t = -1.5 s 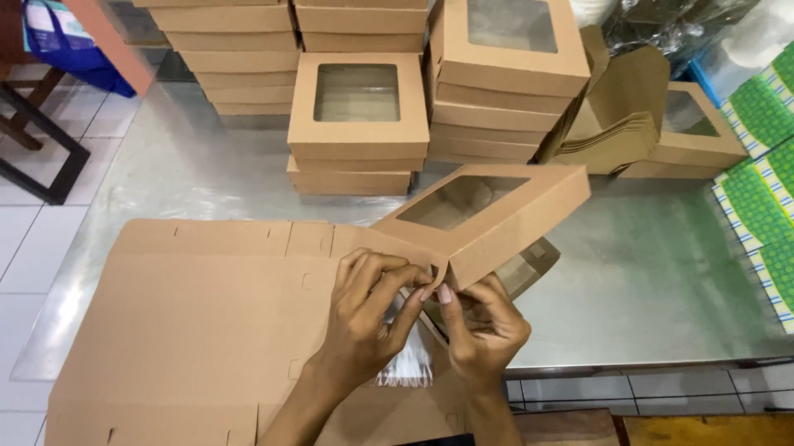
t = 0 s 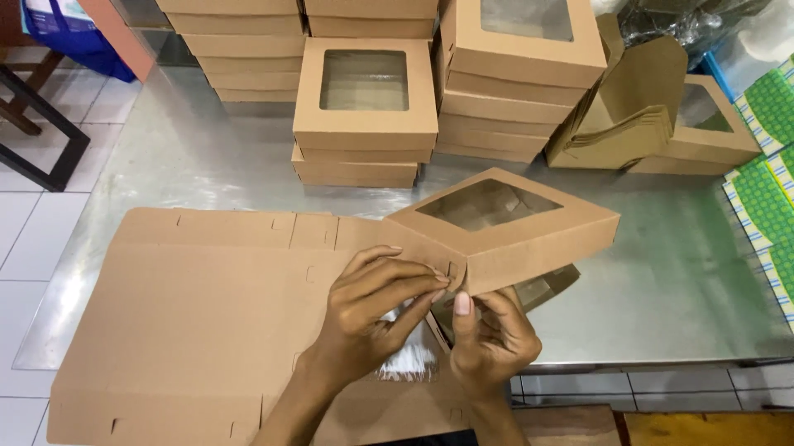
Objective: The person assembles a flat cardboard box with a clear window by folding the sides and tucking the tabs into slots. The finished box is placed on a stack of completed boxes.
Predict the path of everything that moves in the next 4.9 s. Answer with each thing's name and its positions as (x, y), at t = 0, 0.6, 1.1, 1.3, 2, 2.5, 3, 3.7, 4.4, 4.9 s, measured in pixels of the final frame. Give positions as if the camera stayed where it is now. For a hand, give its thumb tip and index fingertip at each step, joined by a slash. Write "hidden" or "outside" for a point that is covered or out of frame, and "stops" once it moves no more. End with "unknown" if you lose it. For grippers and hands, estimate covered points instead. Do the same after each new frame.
brown cardboard box with clear window: (490, 244) (487, 243) (475, 258) (473, 253) (473, 253) (450, 265) (454, 257) (461, 258) (479, 261) (479, 257)
left hand: (439, 291)/(441, 288) (431, 289)/(427, 279) (386, 222)/(386, 217) (367, 200)/(366, 196) (409, 238)/(363, 190) (395, 319)/(362, 269) (379, 297)/(359, 260) (472, 353)/(391, 275) (462, 339)/(390, 278) (463, 356)/(417, 287)
right hand: (461, 296)/(462, 290) (442, 291)/(442, 286) (432, 305)/(431, 277) (462, 311)/(452, 296) (550, 246)/(560, 205) (548, 286)/(528, 259) (525, 316)/(506, 274) (509, 347)/(492, 296) (496, 349)/(491, 302) (488, 344)/(490, 301)

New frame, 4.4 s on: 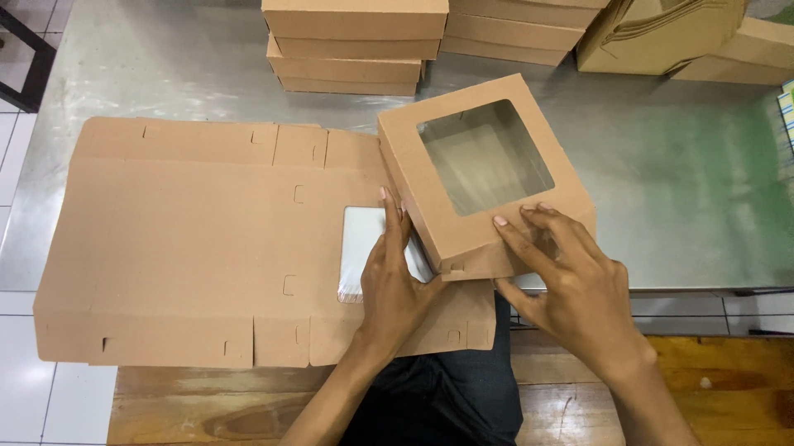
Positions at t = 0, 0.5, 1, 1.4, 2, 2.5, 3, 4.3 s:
brown cardboard box with clear window: (484, 176) (485, 172) (485, 167) (468, 167) (467, 190) outside outside outside
left hand: (460, 263)/(380, 195) (461, 280)/(411, 205) (438, 300)/(431, 210) (402, 202)/(386, 142) (402, 278)/(344, 210) (262, 25)/outside outside (417, 368)/(401, 258)
right hand: (496, 273)/(495, 222) (489, 267)/(494, 220) (418, 283)/(432, 232) (437, 268)/(433, 241) (474, 304)/(532, 243) (375, 36)/outside outside (445, 261)/(448, 215)

